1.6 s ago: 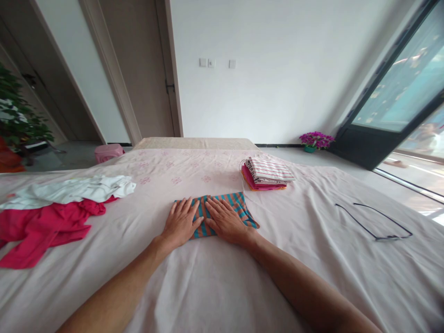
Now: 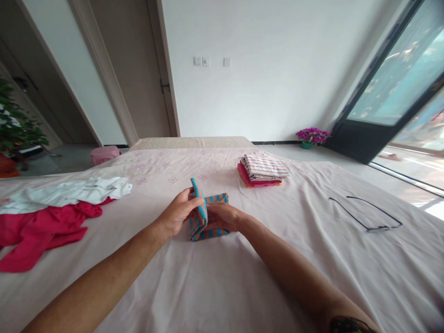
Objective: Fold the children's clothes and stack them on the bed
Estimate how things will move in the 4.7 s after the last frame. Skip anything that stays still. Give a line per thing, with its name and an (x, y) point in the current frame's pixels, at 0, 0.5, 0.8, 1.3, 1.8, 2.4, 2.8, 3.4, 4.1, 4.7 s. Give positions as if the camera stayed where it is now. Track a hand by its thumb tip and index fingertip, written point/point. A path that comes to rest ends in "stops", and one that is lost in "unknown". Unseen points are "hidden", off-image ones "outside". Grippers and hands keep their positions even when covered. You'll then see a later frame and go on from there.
teal and orange striped garment: (205, 216) (221, 214) (219, 211) (218, 213) (215, 215) (215, 214) (215, 215) (227, 199) (267, 160) (265, 161)
left hand: (206, 199)/(202, 194) (214, 202)/(214, 190) (220, 213)/(217, 196) (210, 233)/(218, 214) (216, 215)/(211, 200) (180, 221)/(182, 208) (181, 222)/(185, 210) (184, 222)/(186, 211) stops
right hand: (203, 204)/(197, 211) (217, 197)/(214, 199) (221, 200)/(217, 198) (227, 199)/(228, 189) (214, 208)/(214, 196) (228, 202)/(232, 195) (219, 206)/(225, 207) (231, 186)/(228, 183) (275, 153)/(273, 153) (273, 155)/(270, 152)

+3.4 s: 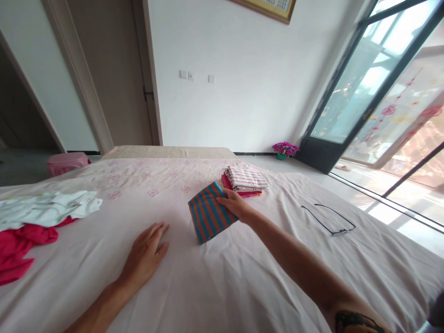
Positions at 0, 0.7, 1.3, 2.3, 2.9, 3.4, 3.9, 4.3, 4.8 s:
teal and orange striped garment: (212, 212) (248, 171) stops
white CHINA T-shirt: (52, 207) (52, 207) (52, 207) (52, 207) (40, 206) (28, 205) (130, 216) stops
red garment: (19, 247) (19, 247) (19, 247) (19, 247) (19, 247) outside outside outside outside
left hand: (164, 240)/(167, 227) (165, 239)/(169, 226) (165, 238)/(170, 224) (156, 232)/(164, 217) unknown
right hand: (215, 199)/(212, 195) (255, 166)/(254, 165) (254, 167)/(251, 164) (232, 172)/(230, 164) (212, 217)/(208, 208) (212, 217)/(208, 209) stops

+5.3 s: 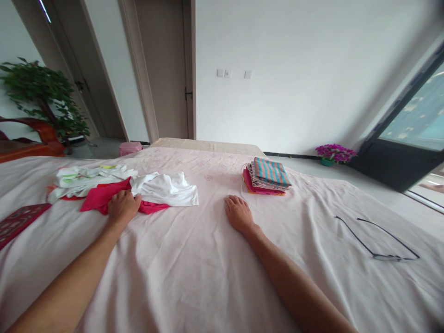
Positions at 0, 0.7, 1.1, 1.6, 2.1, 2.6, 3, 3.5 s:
red garment: (108, 197) (109, 196) (104, 195) (102, 193) stops
left hand: (139, 195)/(132, 197) (138, 194)/(131, 197) (140, 194)/(136, 192) (150, 197)/(156, 192) (152, 198)/(160, 192) stops

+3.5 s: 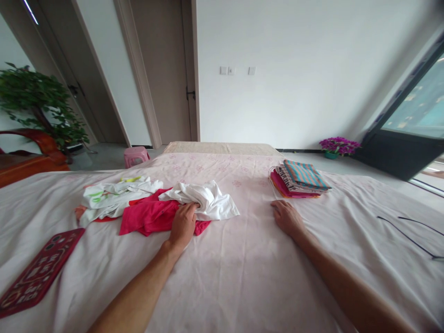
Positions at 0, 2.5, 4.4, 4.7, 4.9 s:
white CHINA T-shirt: (204, 200) (250, 204) (234, 180) (225, 181) (229, 197)
red garment: (151, 216) (126, 192) (157, 186) stops
left hand: (194, 212)/(202, 206) (157, 197)/(159, 194) (173, 156)/(176, 156) unknown
right hand: (277, 210)/(271, 205) (264, 198)/(259, 197) (292, 163)/(289, 166) (280, 150)/(275, 148) (267, 172)/(265, 164)

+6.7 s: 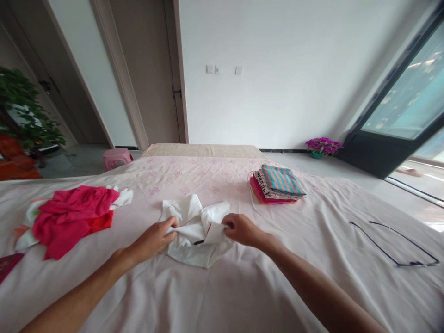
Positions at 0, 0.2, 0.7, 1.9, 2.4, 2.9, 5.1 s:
white CHINA T-shirt: (198, 230) (192, 205) (180, 225) (180, 205) (190, 175) (187, 196) (189, 219)
left hand: (175, 234)/(176, 235) (160, 200)/(160, 199) (150, 208)/(148, 207) (145, 199)/(140, 199) (136, 181)/(142, 174) (134, 216)/(143, 214) (168, 209)/(166, 201)
right hand: (230, 233)/(225, 233) (237, 193)/(234, 192) (227, 236)/(220, 230) (228, 174)/(229, 175) (241, 173)/(236, 171) (236, 208)/(233, 209) unknown

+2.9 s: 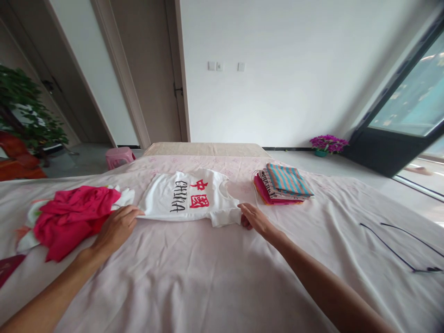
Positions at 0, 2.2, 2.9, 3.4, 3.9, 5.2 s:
white CHINA T-shirt: (189, 196) (192, 219) (189, 225) (191, 221) stops
left hand: (135, 217)/(144, 215) (170, 209)/(168, 201) (169, 210)/(168, 201) (169, 210)/(167, 201) (168, 210)/(166, 201) (156, 226)/(157, 214)

